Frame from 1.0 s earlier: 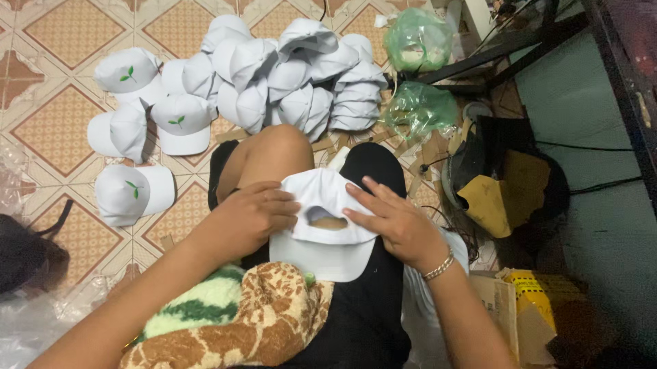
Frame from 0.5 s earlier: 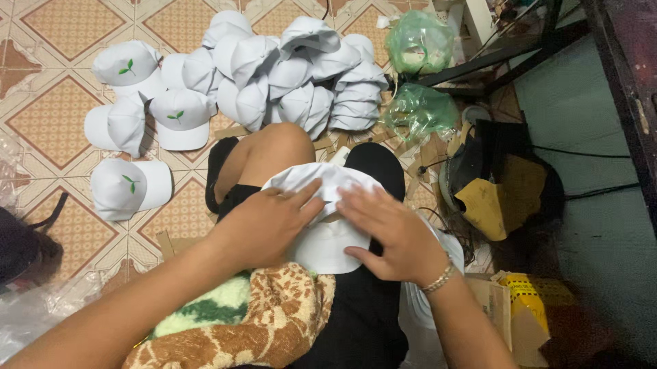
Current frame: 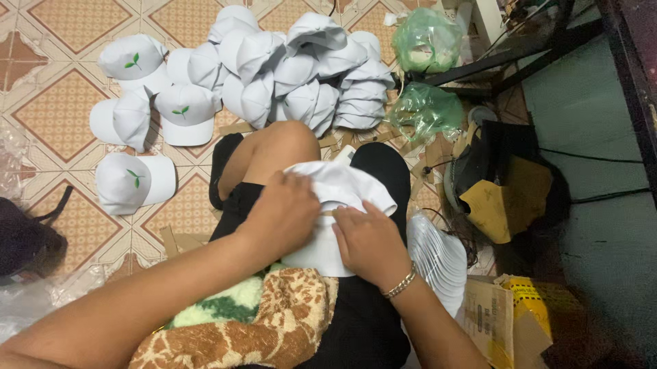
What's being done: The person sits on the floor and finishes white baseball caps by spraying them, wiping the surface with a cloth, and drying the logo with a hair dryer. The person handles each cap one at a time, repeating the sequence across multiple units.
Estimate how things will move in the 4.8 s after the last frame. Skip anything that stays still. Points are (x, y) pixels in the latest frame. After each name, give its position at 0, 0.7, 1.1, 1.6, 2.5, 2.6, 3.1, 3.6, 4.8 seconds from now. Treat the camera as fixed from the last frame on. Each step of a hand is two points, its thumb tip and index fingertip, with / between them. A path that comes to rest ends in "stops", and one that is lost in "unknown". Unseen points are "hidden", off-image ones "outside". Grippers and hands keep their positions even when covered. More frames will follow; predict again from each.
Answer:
white cap with green sprout logo: (331, 210) (326, 212) (338, 221) (356, 224) (363, 225) (364, 224) (368, 230) (363, 233) (367, 235)
left hand: (311, 215)/(297, 202) (302, 182)/(298, 165) (345, 210)/(339, 180) (357, 223)/(367, 195) (358, 211)/(374, 195) (356, 208)/(377, 191) (363, 218)/(366, 203) (359, 219)/(359, 208) (334, 223)/(337, 238)
right hand: (333, 225)/(335, 211) (348, 184)/(358, 175) (373, 216)/(377, 206) (386, 229)/(394, 212) (391, 245)/(416, 231) (392, 244)/(417, 235) (400, 250)/(418, 244) (394, 250)/(407, 243) (442, 212)/(440, 180)

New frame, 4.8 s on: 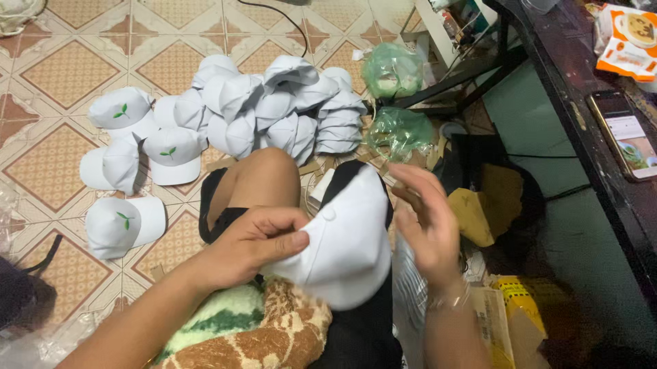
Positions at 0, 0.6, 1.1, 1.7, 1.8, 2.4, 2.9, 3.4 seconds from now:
white cap with green sprout logo: (337, 244) (350, 271) (344, 245) (57, 104) (90, 125) (128, 110) stops
left hand: (305, 237)/(310, 251) (313, 221)/(317, 232) (320, 235)/(337, 230) (30, 112)/(56, 104) (69, 120)/(87, 114) (112, 143)/(119, 142) (251, 156)/(262, 147) (271, 172)/(276, 170)
right hand: (397, 215)/(395, 188) (416, 202)/(401, 222) (371, 169)/(348, 175) (332, 233)/(325, 232) (326, 230)/(321, 230) (298, 235)/(304, 236) (279, 225)/(273, 216) (317, 235)/(316, 237)

